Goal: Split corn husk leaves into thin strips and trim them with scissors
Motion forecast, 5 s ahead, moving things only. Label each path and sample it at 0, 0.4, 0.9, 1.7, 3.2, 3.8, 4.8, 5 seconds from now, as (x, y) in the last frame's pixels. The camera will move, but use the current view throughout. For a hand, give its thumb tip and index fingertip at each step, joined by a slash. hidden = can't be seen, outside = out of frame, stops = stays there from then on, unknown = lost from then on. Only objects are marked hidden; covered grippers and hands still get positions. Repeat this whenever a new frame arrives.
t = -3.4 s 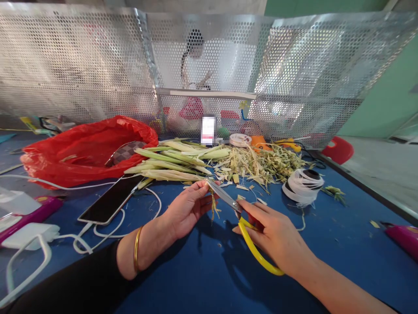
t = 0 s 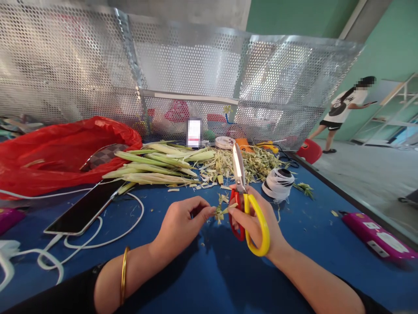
scissors with yellow and red handles: (244, 197) (221, 226) (217, 230) (230, 206) (232, 232) (230, 234) (227, 237) (218, 235)
small knotted corn husk piece: (220, 212) (219, 209) (214, 207) (212, 210) (194, 193) (195, 193) (191, 190) (191, 191)
left hand: (215, 208)/(212, 217) (220, 214)/(220, 223) unknown
right hand: (228, 206)/(231, 190) (226, 232)/(214, 207) (219, 235)/(208, 211) (216, 214)/(218, 201) (217, 240)/(214, 230) (214, 242)/(219, 243) (228, 248)/(218, 226) (226, 239)/(218, 226)

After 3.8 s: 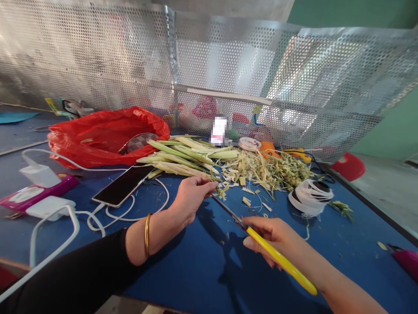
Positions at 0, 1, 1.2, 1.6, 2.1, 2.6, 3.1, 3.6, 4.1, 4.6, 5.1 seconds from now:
scissors with yellow and red handles: (256, 236) (248, 239) (239, 234) stops
small knotted corn husk piece: (221, 188) (217, 185) (217, 186) (231, 195) (226, 186) (233, 191) (232, 186) (228, 189) (223, 193) (228, 196) (230, 204)
left hand: (222, 183)/(215, 186) (215, 178)/(211, 181) (217, 178)/(211, 182) (230, 188)/(223, 190) (222, 185)/(218, 187) (239, 199)/(233, 203) (235, 195)/(231, 198) (229, 189)/(228, 193) (229, 189)/(224, 193) (231, 192)/(229, 197) (239, 202)/(229, 205)
right hand: (239, 241)/(241, 243) (248, 250)/(238, 225) (248, 240)/(239, 225) (231, 203)/(235, 203) (228, 185)/(229, 191) (233, 191)/(237, 199) (236, 191)/(235, 193) (224, 202)/(229, 211) (221, 211)/(231, 222) (237, 189)/(234, 191) (235, 195)/(236, 203)

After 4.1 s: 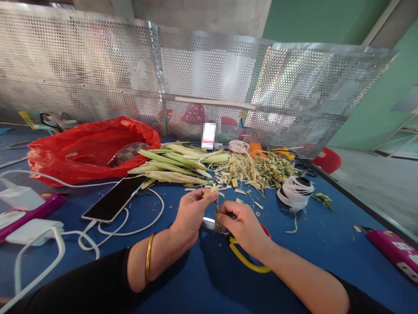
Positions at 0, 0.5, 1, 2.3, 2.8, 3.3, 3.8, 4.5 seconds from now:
small knotted corn husk piece: (216, 197) (221, 200) (224, 208) (225, 208) (222, 198) (219, 201) stops
left hand: (222, 193)/(217, 198) (224, 196)/(222, 200) (232, 205)/(223, 208) (231, 203)/(230, 208) (222, 191)/(223, 202) (220, 195)/(218, 200) (221, 193)/(217, 200) (221, 188)/(217, 199)
right hand: (216, 215)/(226, 225) (229, 192)/(227, 194) (228, 198)/(229, 206) (228, 197)/(226, 197) (218, 203)/(223, 216) (218, 207)/(230, 219) stops

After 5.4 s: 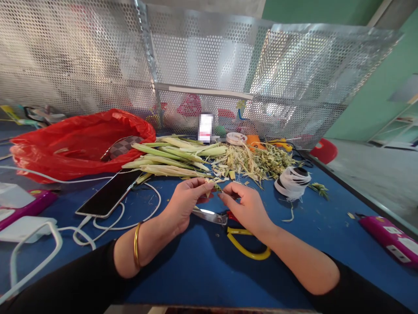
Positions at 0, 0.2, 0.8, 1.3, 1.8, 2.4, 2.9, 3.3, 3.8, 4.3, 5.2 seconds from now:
scissors with yellow and red handles: (232, 226) (232, 226) (232, 226) (232, 226) (232, 226) (232, 226) (232, 226) (232, 226) (230, 226) (243, 191) (248, 188)
small knotted corn husk piece: (217, 187) (217, 184) (219, 188) (216, 190) (215, 189) (215, 189) (258, 153) hidden hidden hidden hidden
left hand: (217, 182)/(213, 189) (208, 180)/(212, 174) (215, 175)/(217, 180) (218, 183)/(213, 193) (217, 183)/(211, 194) (219, 184)/(210, 197) (219, 184)/(216, 186) (209, 182)/(209, 184) (209, 186)/(210, 192) (198, 167)/(201, 169) (182, 151)/(182, 153)
right hand: (219, 194)/(226, 202) (221, 191)/(225, 200) (221, 191)/(219, 199) (217, 195)/(220, 205) (217, 197)/(218, 204) (215, 198)/(218, 205) (255, 154)/(254, 158) (238, 209)/(237, 200) (248, 234)/(225, 208) (253, 198)/(246, 177) (252, 187)/(253, 187)

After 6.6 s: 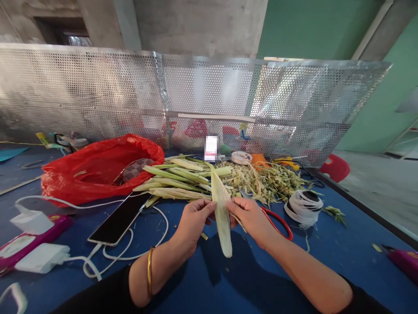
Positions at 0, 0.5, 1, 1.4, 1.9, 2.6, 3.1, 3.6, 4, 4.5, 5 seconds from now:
pale corn husk leaf: (221, 212) (221, 210) (225, 223) (223, 224) (221, 224) (221, 227) (216, 249) (207, 177) (199, 152) hidden hidden
yellow-green corn husk leaf: hidden hidden hidden hidden (176, 179) (174, 179) (163, 161) (158, 140) (178, 152) (214, 204) (225, 216)
left hand: (218, 203)/(218, 212) (219, 199)/(223, 210) (221, 210)/(216, 226) (168, 178)/(174, 175) (170, 185)/(173, 184) (165, 177)/(165, 179) (154, 160)/(155, 163) (146, 158)/(144, 157) (171, 169)/(168, 168) (215, 209)/(211, 207) (224, 226)/(217, 224)
right hand: (223, 201)/(229, 216) (224, 201)/(228, 215) (222, 210)/(227, 221) (222, 212)/(226, 220) (220, 214)/(225, 221) (220, 216)/(227, 224) (212, 237)/(223, 243) (198, 181)/(196, 183) (197, 157)/(192, 160) (211, 196)/(216, 199) (267, 168)/(269, 171)

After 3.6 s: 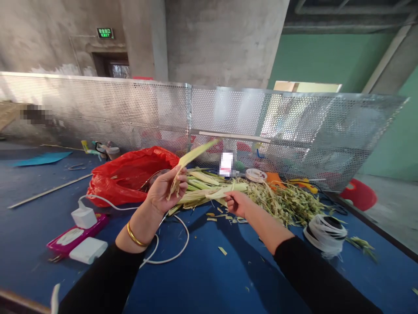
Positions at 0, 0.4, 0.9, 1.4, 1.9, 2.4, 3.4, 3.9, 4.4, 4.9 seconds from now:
pale corn husk leaf: (225, 190) (220, 167) hidden hidden hidden hidden hidden hidden hidden hidden
yellow-green corn husk leaf: (193, 155) (209, 167) (237, 217) (247, 230) (240, 233) (236, 218) (229, 213) (221, 214) (214, 208) (213, 208)
left hand: (181, 170)/(182, 169) (203, 181)/(199, 180) (239, 221)/(234, 220) (247, 239)/(239, 237) (236, 237)/(235, 238) (236, 226)/(233, 223) (233, 216)/(228, 216) (234, 216)/(231, 217) (232, 212)/(227, 216) (231, 212)/(226, 216)
right hand: (217, 193)/(215, 195) (219, 172)/(214, 174) (234, 209)/(237, 213) (286, 188)/(288, 191) (251, 212)/(253, 219) (291, 189)/(293, 188) (236, 231)/(238, 233) (236, 230)/(242, 239) (245, 220)/(250, 230) (245, 222)/(252, 234)

